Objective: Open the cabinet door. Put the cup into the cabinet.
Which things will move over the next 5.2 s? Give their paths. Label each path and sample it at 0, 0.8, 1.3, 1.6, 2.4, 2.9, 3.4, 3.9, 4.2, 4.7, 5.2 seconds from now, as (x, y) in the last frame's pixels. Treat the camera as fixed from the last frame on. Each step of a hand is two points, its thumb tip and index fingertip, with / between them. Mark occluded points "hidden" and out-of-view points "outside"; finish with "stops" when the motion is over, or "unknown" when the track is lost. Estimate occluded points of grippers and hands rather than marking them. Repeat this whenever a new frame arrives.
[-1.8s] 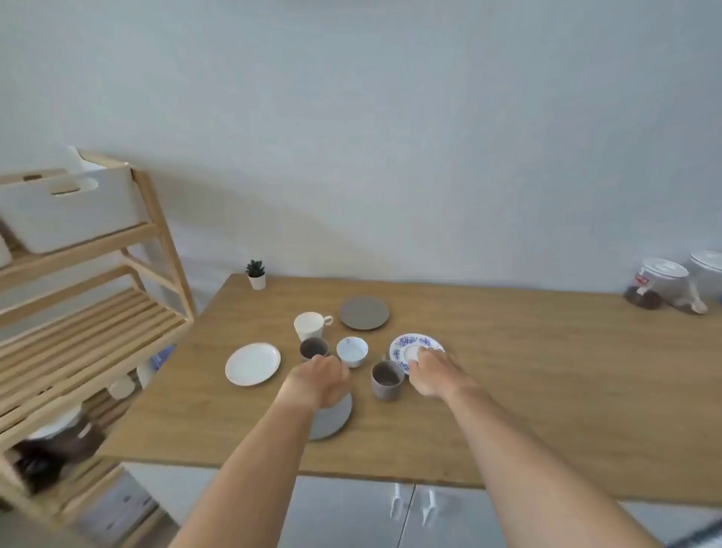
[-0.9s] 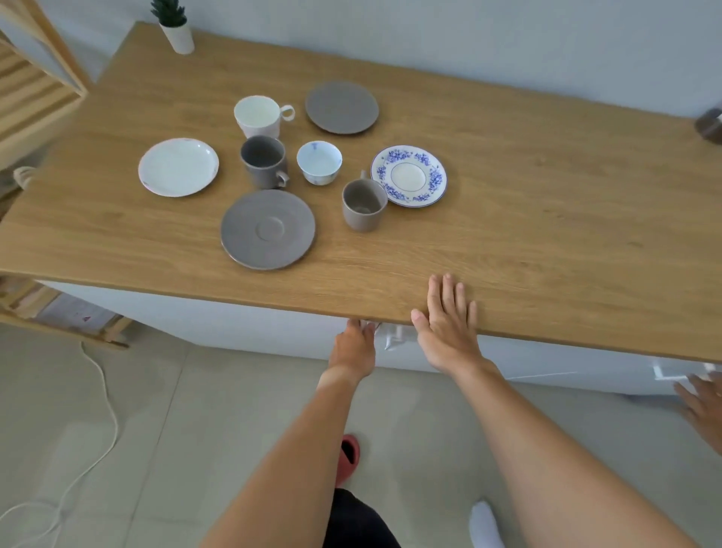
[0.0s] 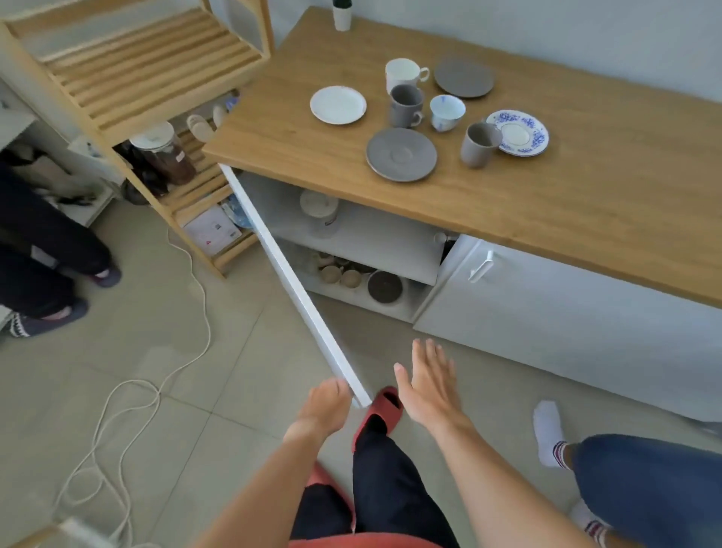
white cabinet door: (291, 294) (60, 379) (62, 322) (207, 279) stops
clear canister with white lid and red label: (320, 212) (320, 212) (320, 212) (320, 212) (319, 211) (288, 208) (279, 206) stops
clear canister with white lid: hidden hidden hidden hidden (360, 183) (360, 183) (348, 182) (307, 182) (294, 177) (293, 177) hidden
left hand: (336, 390)/(341, 404) (57, 461)/(70, 441) (132, 380)/(128, 355) (213, 276)/(196, 250) (297, 236)/(286, 219) (303, 223)/(267, 213) (295, 220)/(262, 216) (297, 216)/(266, 216) (297, 216)/(266, 216) (293, 237)/(272, 226) (287, 247)/(272, 225)
right hand: (402, 361)/(420, 337) (181, 400)/(197, 359) (249, 324)/(266, 291) (318, 266)/(334, 242) (328, 237)/(336, 219) (342, 226)/(344, 211) (360, 171)/(369, 171) (310, 175)/(324, 174) (300, 193)/(314, 175) (326, 219)/(340, 209) (328, 251)/(349, 237)

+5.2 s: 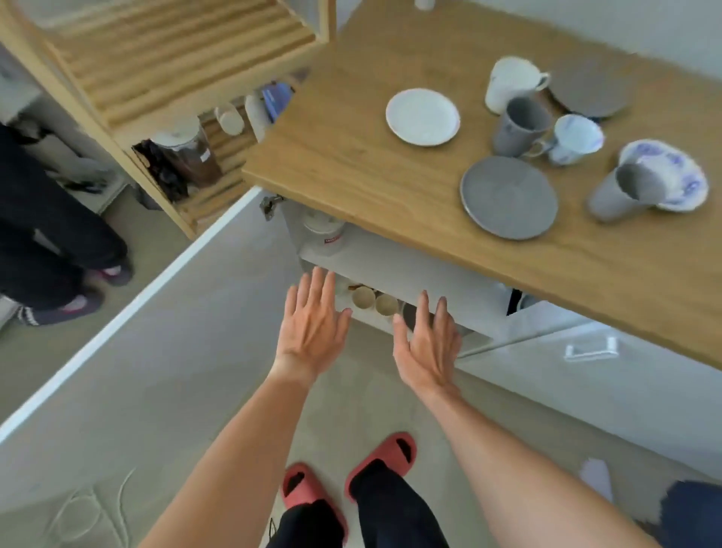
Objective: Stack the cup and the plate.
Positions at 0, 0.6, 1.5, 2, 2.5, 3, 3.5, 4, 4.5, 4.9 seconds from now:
wide gray cup: (627, 192) (627, 192) (631, 187) (603, 188) (603, 202) stops
large gray saucer: (509, 198) (509, 198) (516, 197) (547, 222) (561, 227) (566, 230) stops
dark gray cup: (521, 125) (521, 125) (521, 125) (521, 125) (521, 125) (521, 125) (532, 119) (580, 50) (591, 58) (606, 60)
left hand: (346, 309)/(326, 275) (493, 241)/(467, 188) (534, 219)/(476, 155) (579, 244)/(530, 173) (581, 242)/(540, 176) (524, 135)/(506, 83) (567, 129)/(548, 82) (610, 59)/(589, 17) (610, 73)/(592, 31) (618, 78)/(604, 29)
right hand: (399, 317)/(424, 295) (596, 230)/(647, 200) (599, 194)/(652, 182) (577, 200)/(623, 175) (594, 214)/(629, 187) (668, 152)/(709, 153) (618, 107)/(643, 97) (592, 95)/(620, 88) (591, 102)/(617, 86) (595, 103)/(615, 88)

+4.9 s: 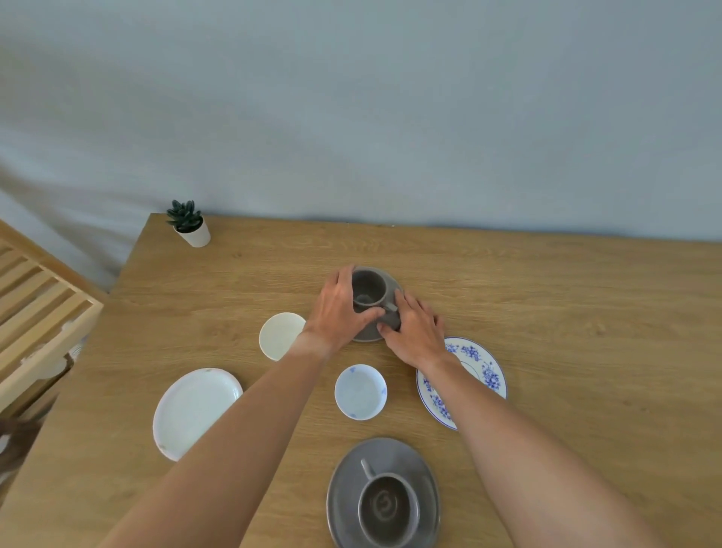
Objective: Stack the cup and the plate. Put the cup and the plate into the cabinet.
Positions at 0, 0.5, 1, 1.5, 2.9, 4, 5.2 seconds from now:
white cup: (281, 336) (281, 336) (281, 336) (281, 336) (281, 336) (204, 418) outside
white saucer: (194, 410) (194, 410) (194, 410) (194, 410) (194, 406) (185, 437) outside
small blue and white teacup: (361, 392) (361, 392) (378, 392) (424, 359) (447, 363) stops
blue floral saucer: (464, 381) (464, 381) (449, 377) (445, 372) stops
left hand: (382, 311)/(355, 264) (388, 368)/(366, 312) (386, 429)/(385, 366) (435, 386)/(423, 332) (248, 449)/(241, 418) (198, 468)/(173, 407) outside
right hand: (378, 321)/(396, 289) (449, 361)/(457, 335) (450, 395)/(483, 355) (444, 398)/(478, 359) (288, 371)/(311, 327) (179, 459)/(207, 391) outside

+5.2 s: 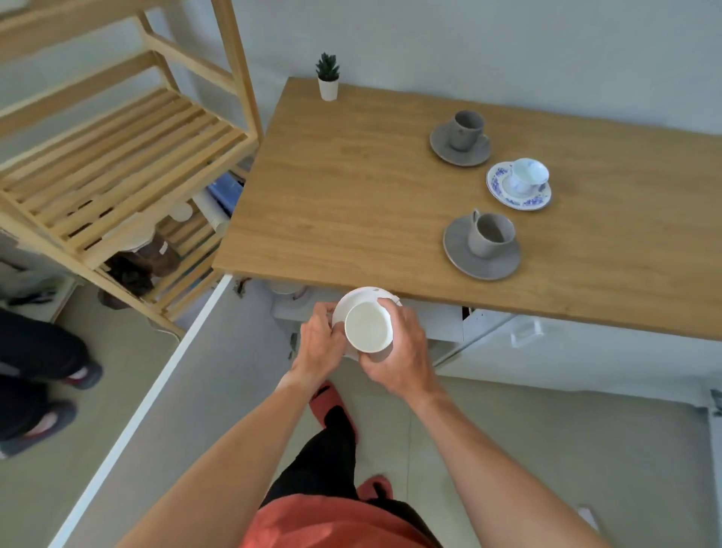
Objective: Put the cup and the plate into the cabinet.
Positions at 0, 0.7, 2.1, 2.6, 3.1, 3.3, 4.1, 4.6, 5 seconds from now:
white cup: (368, 328) (368, 329) (364, 273) stops
white saucer: (361, 314) (355, 332) (362, 278) stops
wide gray cup: (491, 234) (491, 234) (491, 234) (491, 234) (491, 234) (491, 234) (481, 234) (454, 260) (397, 339)
large gray saucer: (482, 249) (482, 249) (482, 249) (482, 249) (482, 249) (482, 249) (479, 250) (458, 269) (399, 337)
left hand: (338, 325)/(342, 314) (342, 333)/(339, 326) (353, 278)/(350, 278) (346, 304)/(341, 292) (381, 350)/(379, 338) (418, 318)/(421, 311) (498, 254)/(466, 217) (474, 278)/(439, 257) (419, 353)/(382, 330)
right hand: (359, 352)/(381, 302) (362, 348)/(377, 316) (368, 279)/(376, 284) (375, 316)/(391, 303) (413, 359)/(426, 335) (468, 326)/(480, 311) (490, 265)/(508, 252) (472, 288)/(487, 259) (413, 364)/(430, 324)

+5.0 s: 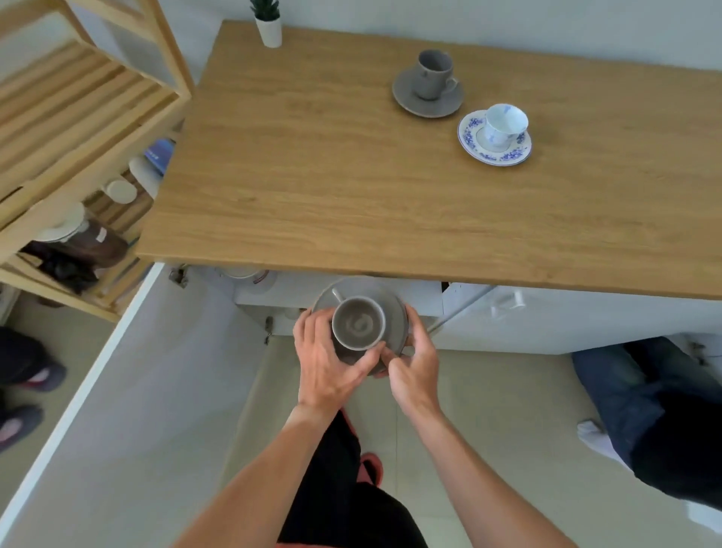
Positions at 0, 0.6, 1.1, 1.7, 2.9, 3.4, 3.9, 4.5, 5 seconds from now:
wide gray cup: (358, 323) (323, 319) (317, 287) (315, 264) hidden hidden hidden hidden hidden
large gray saucer: (362, 320) (328, 321) (319, 295) (318, 275) hidden hidden hidden hidden (318, 278)
small blue and white teacup: (503, 125) (503, 125) (503, 125) (503, 125) (503, 125) (503, 125) (433, 158) (419, 225) (413, 340)
blue floral saucer: (494, 139) (494, 139) (494, 139) (494, 139) (494, 139) (492, 137) (440, 168) (425, 235) (419, 350)
left hand: (382, 338)/(340, 314) (339, 331)/(311, 317) (332, 300)/(306, 285) (328, 277)/(301, 260) (432, 200)/(431, 187) (437, 156)/(435, 141) (448, 172)/(423, 128) (441, 247)/(409, 204) (429, 371)/(405, 319)
right hand: (378, 349)/(395, 303) (343, 336)/(346, 309) (331, 307)/(338, 293) (342, 274)/(352, 270) (505, 196)/(523, 182) (499, 157)/(516, 142) (460, 179)/(463, 157) (456, 251)/(452, 229) (448, 364)/(448, 344)

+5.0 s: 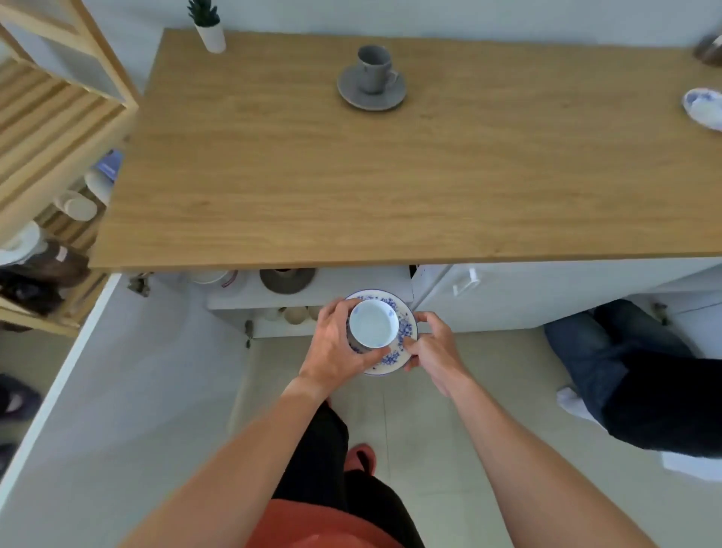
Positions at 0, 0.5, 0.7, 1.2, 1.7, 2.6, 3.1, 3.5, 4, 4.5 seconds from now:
dark gray cup: (375, 69) (375, 69) (375, 69) (375, 69) (375, 69) (375, 69) (375, 69) (375, 69) (378, 70) (369, 128)
small gray saucer: (371, 87) (371, 87) (371, 87) (371, 87) (371, 87) (371, 87) (371, 87) (375, 86) (383, 93) (378, 148)
small blue and white teacup: (372, 324) (357, 300) (358, 283) (350, 258) (351, 239) hidden hidden hidden hidden hidden
blue floral saucer: (379, 333) (359, 304) (360, 288) (352, 264) (352, 246) hidden hidden hidden hidden hidden
left hand: (388, 351)/(363, 305) (364, 322)/(346, 292) (361, 308)/(345, 277) (355, 282)/(338, 256) (355, 264)/(336, 242) (334, 271)/(338, 262) (337, 139)/(334, 130) (376, 85)/(348, 61) (396, 81)/(371, 62) (392, 142)/(358, 118)
right hand: (408, 344)/(406, 325) (375, 317)/(379, 305) (379, 297)/(379, 290) (365, 269)/(373, 266) (369, 262)/(377, 255) (385, 275)/(396, 255) (395, 138)/(410, 123) (379, 89)/(402, 86) (392, 99)/(404, 92) (394, 159)/(406, 133)

